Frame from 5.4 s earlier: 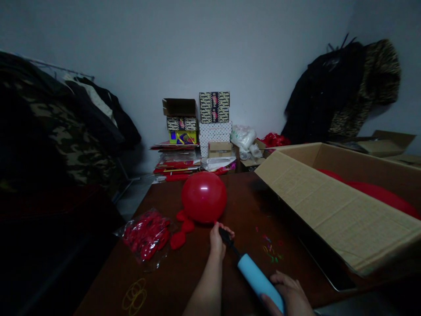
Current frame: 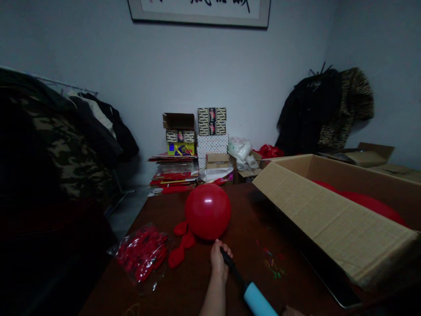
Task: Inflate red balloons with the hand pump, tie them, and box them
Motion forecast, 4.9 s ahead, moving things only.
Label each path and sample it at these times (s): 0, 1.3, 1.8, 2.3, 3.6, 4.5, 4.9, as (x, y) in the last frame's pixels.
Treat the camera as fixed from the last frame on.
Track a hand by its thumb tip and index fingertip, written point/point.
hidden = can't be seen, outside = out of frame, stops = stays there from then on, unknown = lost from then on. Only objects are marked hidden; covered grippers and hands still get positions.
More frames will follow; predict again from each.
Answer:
inflated red balloon: (208, 212) (208, 212) (206, 212) (205, 212) (200, 199) (220, 218) (230, 233)
blue hand pump: (254, 298) (264, 315) (247, 290) (244, 280) (252, 284) stops
left hand: (219, 238)/(220, 246) (218, 240)/(219, 247) (218, 238)/(220, 246) (220, 235)/(222, 244) (200, 215)/(201, 229) (205, 231)/(208, 234) (217, 236)/(221, 233)

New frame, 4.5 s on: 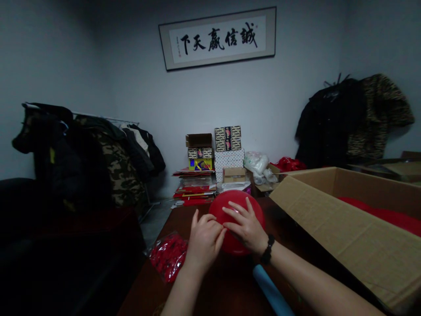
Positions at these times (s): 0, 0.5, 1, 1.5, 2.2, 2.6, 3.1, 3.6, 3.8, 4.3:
inflated red balloon: (237, 223) (245, 236) (235, 216) (229, 231) (229, 234) (235, 231) (218, 252) (221, 252) (220, 250) (216, 259)
small rubber band: hidden hidden hidden hidden (288, 265) (261, 235) (227, 237) (225, 241) (225, 240) (227, 238)
left hand: (225, 232)/(227, 235) (234, 236)/(238, 234) (240, 236)/(243, 234) (241, 246)/(244, 245) (240, 251)/(244, 250) (236, 239)/(237, 241) (225, 241)/(229, 242) stops
right hand: (230, 229)/(225, 226) (236, 236)/(231, 234) (260, 229)/(255, 217) (297, 263)/(299, 262) (284, 260)/(287, 259) (263, 238)/(262, 239) (232, 240)/(229, 241) (229, 242)/(226, 241) (229, 241)/(226, 240) (230, 239)/(229, 241)

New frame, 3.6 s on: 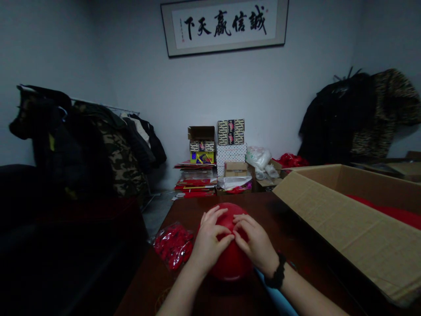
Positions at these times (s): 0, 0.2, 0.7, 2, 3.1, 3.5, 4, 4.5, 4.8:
inflated red balloon: (229, 242) (228, 240) (224, 249) (234, 258) (242, 243) (241, 243) (239, 260) (227, 260) (226, 263)
small rubber band: (234, 232) (233, 231) (235, 229) (236, 230) hidden hidden hidden hidden (220, 236)
left hand: (231, 235)/(234, 236) (231, 234)/(234, 235) (232, 232)/(235, 234) (233, 232)/(238, 234) (227, 231)/(236, 230) (227, 237)/(235, 237) (227, 241)/(233, 241) (219, 248)/(218, 251) (214, 231)/(213, 233)
right hand: (237, 233)/(234, 231) (237, 232)/(234, 230) (238, 230)/(237, 231) (236, 240)/(234, 230) (234, 233)/(232, 234) (231, 237)/(230, 239) (228, 244)/(230, 245) (230, 242)/(231, 241) (231, 242)/(233, 241)

